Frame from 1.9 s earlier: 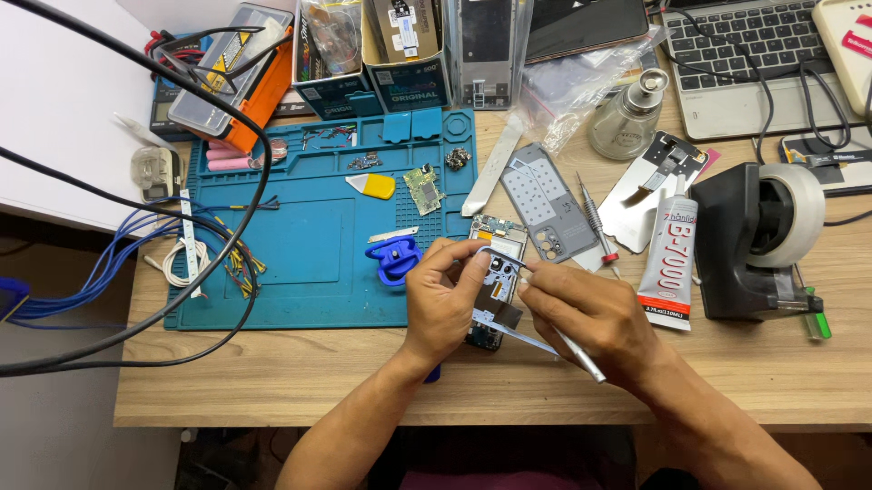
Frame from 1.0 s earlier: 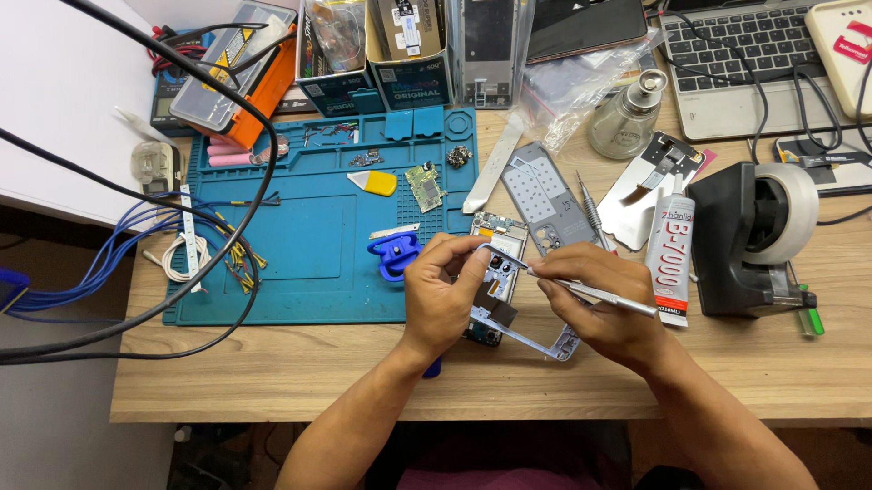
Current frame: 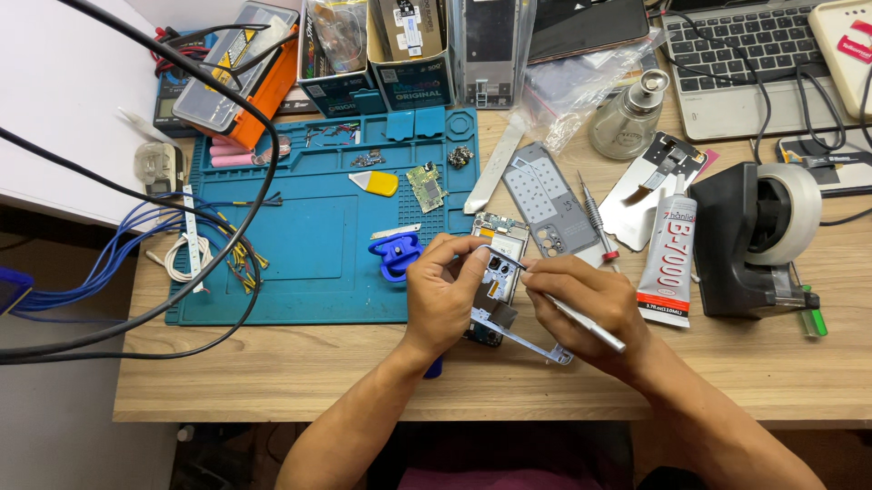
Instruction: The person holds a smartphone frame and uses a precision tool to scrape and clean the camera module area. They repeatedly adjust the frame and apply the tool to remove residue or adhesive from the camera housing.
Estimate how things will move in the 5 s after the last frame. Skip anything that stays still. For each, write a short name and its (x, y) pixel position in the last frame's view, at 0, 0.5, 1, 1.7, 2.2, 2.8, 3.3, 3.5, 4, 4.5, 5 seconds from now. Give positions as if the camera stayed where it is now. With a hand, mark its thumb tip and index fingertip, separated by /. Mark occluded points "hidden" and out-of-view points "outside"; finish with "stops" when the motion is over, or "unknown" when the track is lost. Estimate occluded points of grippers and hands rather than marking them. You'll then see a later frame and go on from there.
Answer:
light blue smartphone frame: (515, 310) (511, 307) (516, 306) (522, 319) (524, 321) (527, 321) (529, 322) (527, 320) (520, 318) stops
silver precision knife: (568, 310) (548, 337) (566, 310) (576, 303) (580, 305) (596, 283) (596, 282) (595, 289) (568, 332) (568, 326) (566, 325)
left hand: (484, 249)/(489, 239) (486, 250)/(491, 240) (489, 249)/(492, 240) (486, 248)/(492, 251) (488, 248)/(492, 260) (488, 252)/(490, 260) (491, 252)/(495, 257) (489, 249)/(493, 255) (485, 247)/(491, 254) (486, 250)/(493, 259) (490, 251)/(494, 264)
right hand: (529, 285)/(520, 287) (524, 291)/(514, 297) (529, 282)/(519, 287) (533, 281)/(529, 285) (535, 283)/(532, 286) (544, 276)/(540, 278) (544, 280)/(540, 281) (539, 280)/(534, 279) (530, 297)/(522, 302) stops

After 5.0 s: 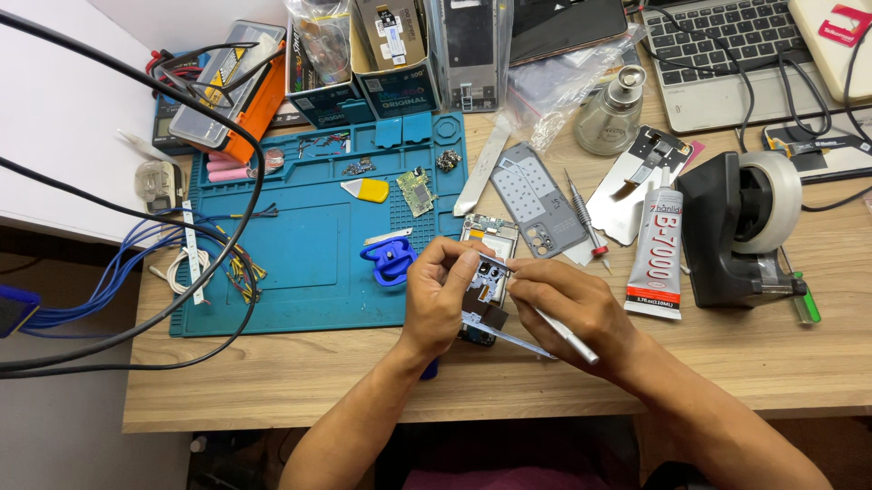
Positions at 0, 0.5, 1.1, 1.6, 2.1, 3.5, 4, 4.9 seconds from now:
silver precision knife: (549, 320) (558, 309) (544, 334) (568, 309) (565, 312) (551, 322) (554, 311) (562, 315)

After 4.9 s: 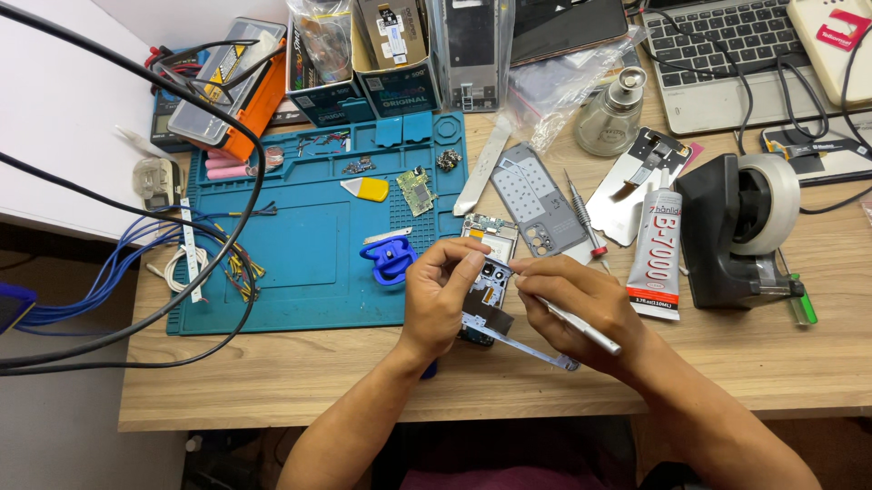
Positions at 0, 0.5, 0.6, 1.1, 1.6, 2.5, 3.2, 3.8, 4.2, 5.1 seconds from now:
light blue smartphone frame: (514, 316) (522, 316) (522, 316) (522, 320) (522, 321) (516, 315) (525, 324) (530, 322) (521, 286) (474, 270)
silver precision knife: (563, 314) (580, 278) (581, 277) (579, 279) (568, 298) (571, 308) (578, 289) (581, 289) (602, 293) (562, 337)
left hand: (479, 252)/(482, 259) (484, 255)/(485, 263) (485, 256)/(485, 264) (488, 261)/(491, 268) (490, 261)/(493, 268) (474, 252)/(479, 262) (494, 266)/(496, 271) (496, 262)/(498, 269) (460, 244)/(468, 240) (398, 244)/(416, 201)
right hand: (515, 286)/(514, 292) (529, 274)/(525, 276) (530, 276)/(524, 275) (524, 280)/(521, 283) (527, 292)/(519, 297) (519, 286)/(515, 289) (530, 288)/(527, 294) (533, 288)/(526, 290) (556, 266)/(548, 258) (515, 364)/(523, 284)

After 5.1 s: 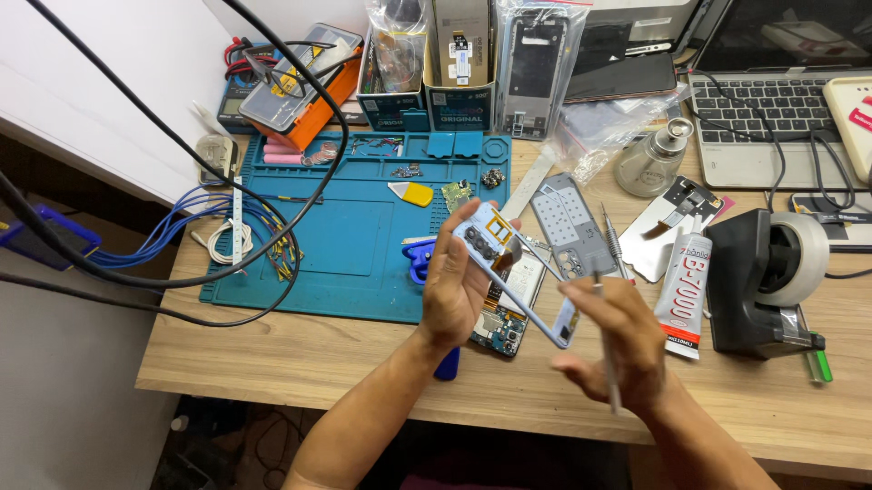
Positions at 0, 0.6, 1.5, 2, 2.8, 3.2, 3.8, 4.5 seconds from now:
light blue smartphone frame: (522, 275) (499, 290) (530, 312) (538, 299) (539, 305) (540, 306) (537, 307) (535, 315)
silver precision knife: (606, 343) (566, 327) (554, 330) stops
left hand: (456, 240)/(476, 205) (432, 239)/(471, 206) (517, 334)/(535, 246) (532, 348)/(522, 228) (537, 361)/(521, 226) (531, 358)/(526, 238) (534, 366)/(518, 247) (544, 336)/(555, 257)
right hand: (555, 365)/(571, 292) (578, 304)/(564, 308) (522, 327)/(529, 279) (532, 335)/(540, 311) (542, 341)/(546, 330) (539, 343)/(551, 333) (544, 354)/(558, 341) (569, 314)/(578, 298)

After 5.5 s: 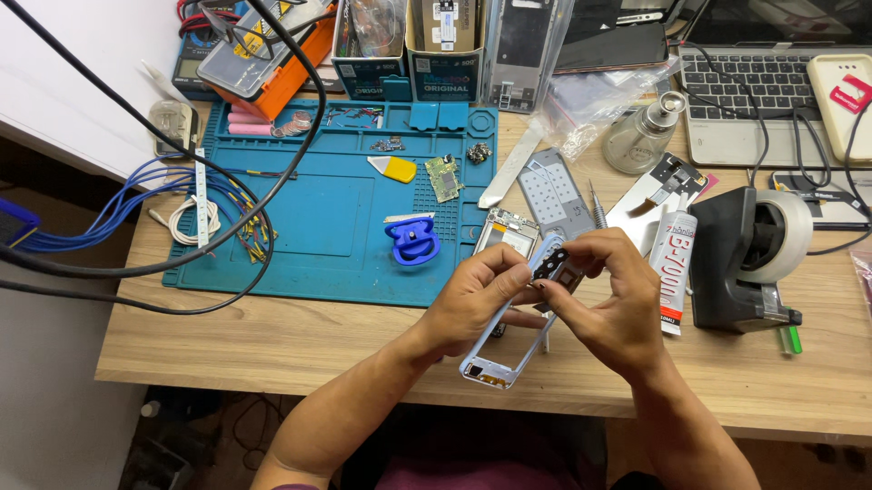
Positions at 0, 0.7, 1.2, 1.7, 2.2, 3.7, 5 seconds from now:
light blue smartphone frame: (520, 313) (521, 307) (512, 321) (512, 326) (508, 328) (511, 313) (501, 329)
right hand: (540, 276)/(569, 245) (536, 278)/(560, 250) (554, 271)/(542, 262) (550, 271)/(536, 263) (544, 279)/(534, 276) (532, 277)/(530, 262) (539, 279)/(536, 274)

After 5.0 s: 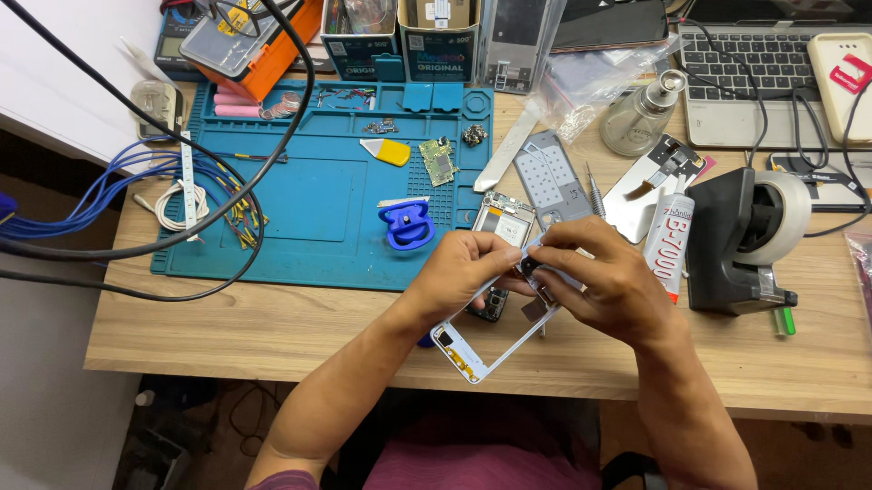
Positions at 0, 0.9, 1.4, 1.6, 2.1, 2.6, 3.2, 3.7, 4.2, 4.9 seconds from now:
light blue smartphone frame: (499, 313) (504, 308) (502, 306) (504, 309) (507, 310) (514, 319) (507, 310) (511, 316) (510, 313) (514, 300)
left hand: (521, 252)/(524, 267) (517, 277)/(524, 272) (516, 274)/(531, 259) (521, 272)/(538, 260) (520, 273)/(540, 260) (527, 269)/(537, 259) (521, 263)/(535, 255) (527, 270)/(543, 259) (526, 269)/(544, 254) (521, 261)/(534, 249)
right hand: (538, 262)/(535, 257) (541, 259)/(534, 257) (524, 269)/(523, 260) (533, 266)/(530, 258) (534, 267)/(531, 264) (543, 265)/(534, 265) (526, 262)/(523, 261) (537, 267)/(534, 271) (537, 269)/(531, 266) (534, 267)/(548, 224)

